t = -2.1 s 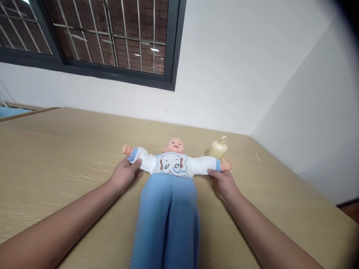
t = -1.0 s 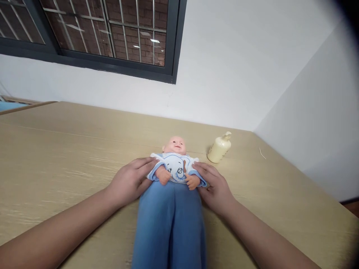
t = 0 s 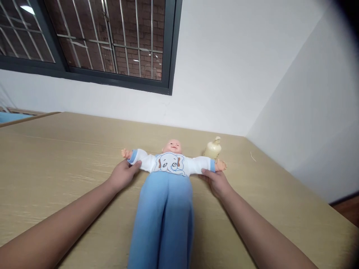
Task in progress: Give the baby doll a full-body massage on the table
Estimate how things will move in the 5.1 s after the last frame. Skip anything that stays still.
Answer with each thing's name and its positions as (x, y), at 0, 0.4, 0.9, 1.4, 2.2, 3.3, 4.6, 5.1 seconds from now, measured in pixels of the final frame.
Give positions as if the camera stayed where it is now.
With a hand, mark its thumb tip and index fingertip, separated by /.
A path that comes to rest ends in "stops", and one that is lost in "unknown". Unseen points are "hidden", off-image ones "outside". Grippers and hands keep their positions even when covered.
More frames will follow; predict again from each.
left hand: (141, 161)/(140, 165) (133, 158)/(132, 153) (142, 192)/(156, 179) (159, 224)/(170, 224) (157, 224)/(166, 190) (162, 202)/(170, 193) (157, 218)/(171, 208) (162, 207)/(171, 188)
right hand: (202, 169)/(201, 162) (204, 169)/(203, 161) (205, 169)/(203, 161) (204, 168)/(202, 161) (204, 167)/(204, 160) (194, 178)/(186, 161) unknown

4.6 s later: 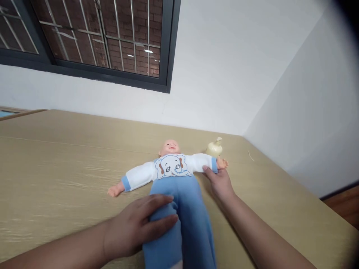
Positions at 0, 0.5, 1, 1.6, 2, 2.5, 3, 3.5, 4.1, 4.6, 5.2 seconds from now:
baby doll in blue and white outfit: (175, 187) (173, 190) (173, 191) (175, 191) (175, 190) (175, 192) (170, 193) (174, 192) (174, 190) (178, 192) (173, 189)
left hand: (161, 229)/(177, 219) (167, 216)/(177, 195) (171, 216)/(183, 201) (168, 248)/(183, 230) (171, 247)/(186, 246) (165, 244)/(180, 225) (170, 220)/(181, 200) (169, 236)/(183, 215) (175, 238)/(187, 236) (161, 233)/(177, 222) (167, 209)/(177, 196)

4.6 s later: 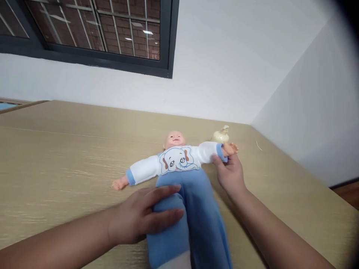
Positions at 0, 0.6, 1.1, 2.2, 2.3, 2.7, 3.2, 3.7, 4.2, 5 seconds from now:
baby doll in blue and white outfit: (182, 182) (176, 179) (179, 180) (182, 176) stops
left hand: (165, 221)/(181, 211) (171, 198)/(181, 186) (167, 232)/(181, 197) (170, 214)/(183, 206) (168, 214)/(180, 200) (168, 207)/(180, 193) (172, 194)/(182, 181) (171, 215)/(183, 196) (172, 211)/(186, 204) (169, 213)/(182, 194)
right hand: (214, 154)/(216, 146) (188, 182)/(188, 153) (207, 155)/(207, 149) unknown

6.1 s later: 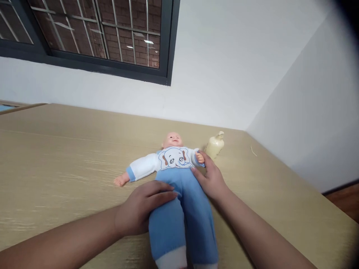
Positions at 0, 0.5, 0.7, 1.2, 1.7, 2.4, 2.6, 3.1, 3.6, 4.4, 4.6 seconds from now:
baby doll in blue and white outfit: (176, 180) (178, 180) (177, 179) (176, 183) (173, 182) (176, 182) (176, 182) (176, 182) (178, 187) stops
left hand: (165, 213)/(177, 196) (167, 217)/(180, 210) (165, 215)/(180, 208) (165, 217)/(177, 198) (170, 208)/(178, 186) (166, 220)/(178, 198) (165, 221)/(178, 206) (173, 226)/(186, 227) (162, 229)/(176, 204) (172, 207)/(179, 194) (171, 211)/(178, 195)
right hand: (194, 168)/(199, 151) (210, 157)/(206, 156) (210, 157)/(206, 155) (197, 168)/(203, 151) (185, 177)/(188, 154) (195, 166)/(198, 152) (205, 157)/(205, 152) (208, 158)/(206, 156) (216, 161)/(219, 162) (185, 175)/(179, 164) (187, 174)/(182, 163)

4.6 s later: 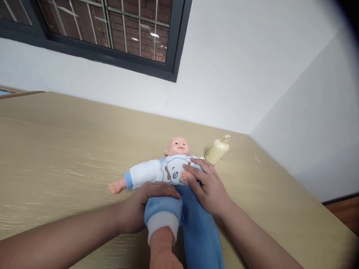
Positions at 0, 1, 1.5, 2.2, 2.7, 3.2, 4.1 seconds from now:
baby doll in blue and white outfit: (179, 193) (180, 185) (176, 183) (174, 181) (170, 181) (164, 180) (163, 190)
left hand: (173, 220)/(181, 202) (145, 216)/(173, 200) (158, 185)/(160, 179) (144, 157)/(143, 153) (140, 160)/(133, 160) (135, 152)/(138, 147) (153, 172)/(152, 167)
right hand: (190, 179)/(185, 166) (221, 162)/(220, 162) (215, 167)/(212, 165) (226, 161)/(221, 158) (198, 231)/(173, 208) (175, 247)/(168, 228) (170, 216)/(172, 196)

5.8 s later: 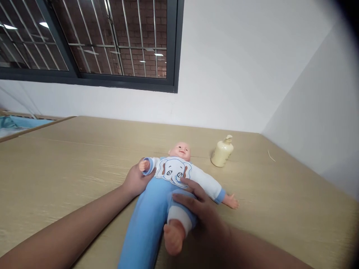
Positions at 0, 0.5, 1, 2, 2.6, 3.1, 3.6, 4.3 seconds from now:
left hand: (157, 169)/(155, 168) (160, 177)/(158, 172) (152, 163)/(149, 161) (158, 172)/(155, 170) (155, 166)/(151, 165) (152, 162)/(150, 160) (152, 163)/(150, 163) (158, 172)/(155, 170)
right hand: (179, 217)/(175, 198) (175, 214)/(169, 199) (174, 246)/(165, 226) (184, 210)/(177, 195) (181, 204)/(177, 188) (169, 241)/(165, 245) (175, 236)/(167, 221) (177, 204)/(172, 190)

